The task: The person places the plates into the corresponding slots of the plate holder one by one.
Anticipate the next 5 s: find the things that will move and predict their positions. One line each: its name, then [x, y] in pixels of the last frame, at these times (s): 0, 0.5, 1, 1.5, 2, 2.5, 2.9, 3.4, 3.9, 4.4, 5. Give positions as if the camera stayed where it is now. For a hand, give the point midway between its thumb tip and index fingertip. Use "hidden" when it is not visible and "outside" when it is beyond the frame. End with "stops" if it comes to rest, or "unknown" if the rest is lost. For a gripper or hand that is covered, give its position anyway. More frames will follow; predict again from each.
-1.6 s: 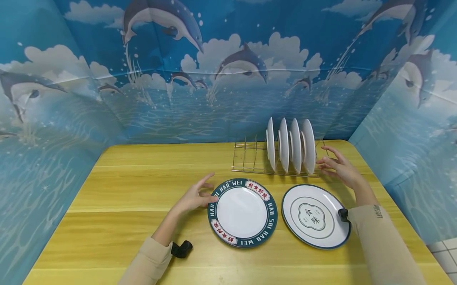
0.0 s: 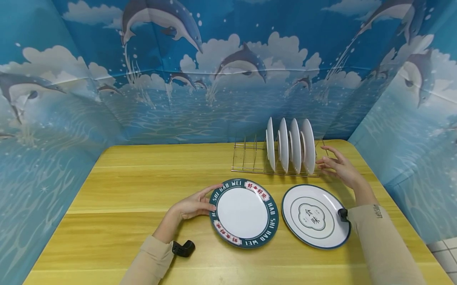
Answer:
white plate with green lettered rim: [243, 213] [240, 208] [230, 186] [238, 153] [255, 139] [259, 135] [260, 140] stops
left hand: [226, 196] [225, 190] [219, 168] [233, 138] [258, 125] [271, 122] [274, 128] [274, 130] [268, 132] [277, 166] [296, 198]

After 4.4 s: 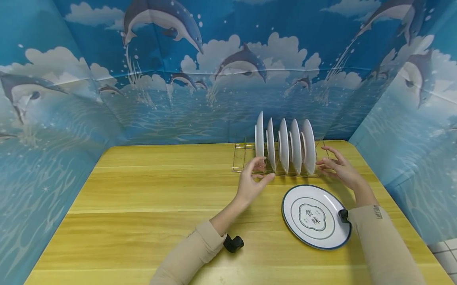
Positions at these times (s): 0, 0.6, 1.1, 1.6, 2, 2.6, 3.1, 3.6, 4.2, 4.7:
white plate with thin blue rim: [316, 217] [316, 217] [316, 217] [313, 217] [306, 217] [292, 213] [260, 206] [227, 169] [236, 135] [247, 134]
left hand: [277, 166] [296, 198] [302, 207] [299, 207] [292, 204] [283, 197] [255, 187] [222, 155] [236, 125] [253, 126]

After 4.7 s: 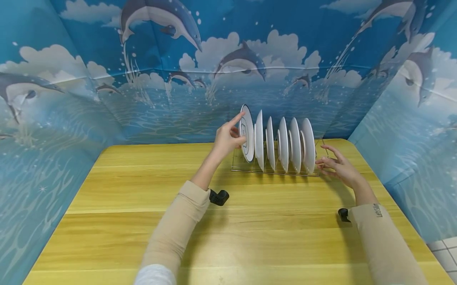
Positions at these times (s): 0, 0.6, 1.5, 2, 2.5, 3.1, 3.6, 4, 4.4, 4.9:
white plate with green lettered rim: [259, 140] [259, 140] [259, 140] [257, 141] [245, 139] [237, 139] stops
white plate with thin blue rim: [246, 133] [248, 141] [247, 142] [245, 142] [233, 139] [226, 137] [226, 137] [226, 137] [226, 137] [221, 131]
wire rack with plates: [281, 156] [281, 156] [281, 156] [277, 157] [263, 159] [257, 160] [257, 160] [257, 160] [257, 160] [252, 161]
left hand: [252, 125] [257, 132] [244, 150] [239, 149] [223, 140] [218, 137] [252, 162] [294, 182] [297, 184] [284, 188]
right hand: [328, 152] [328, 152] [328, 152] [326, 158] [311, 171] [301, 176] [312, 160] [306, 159] [305, 160] [298, 171]

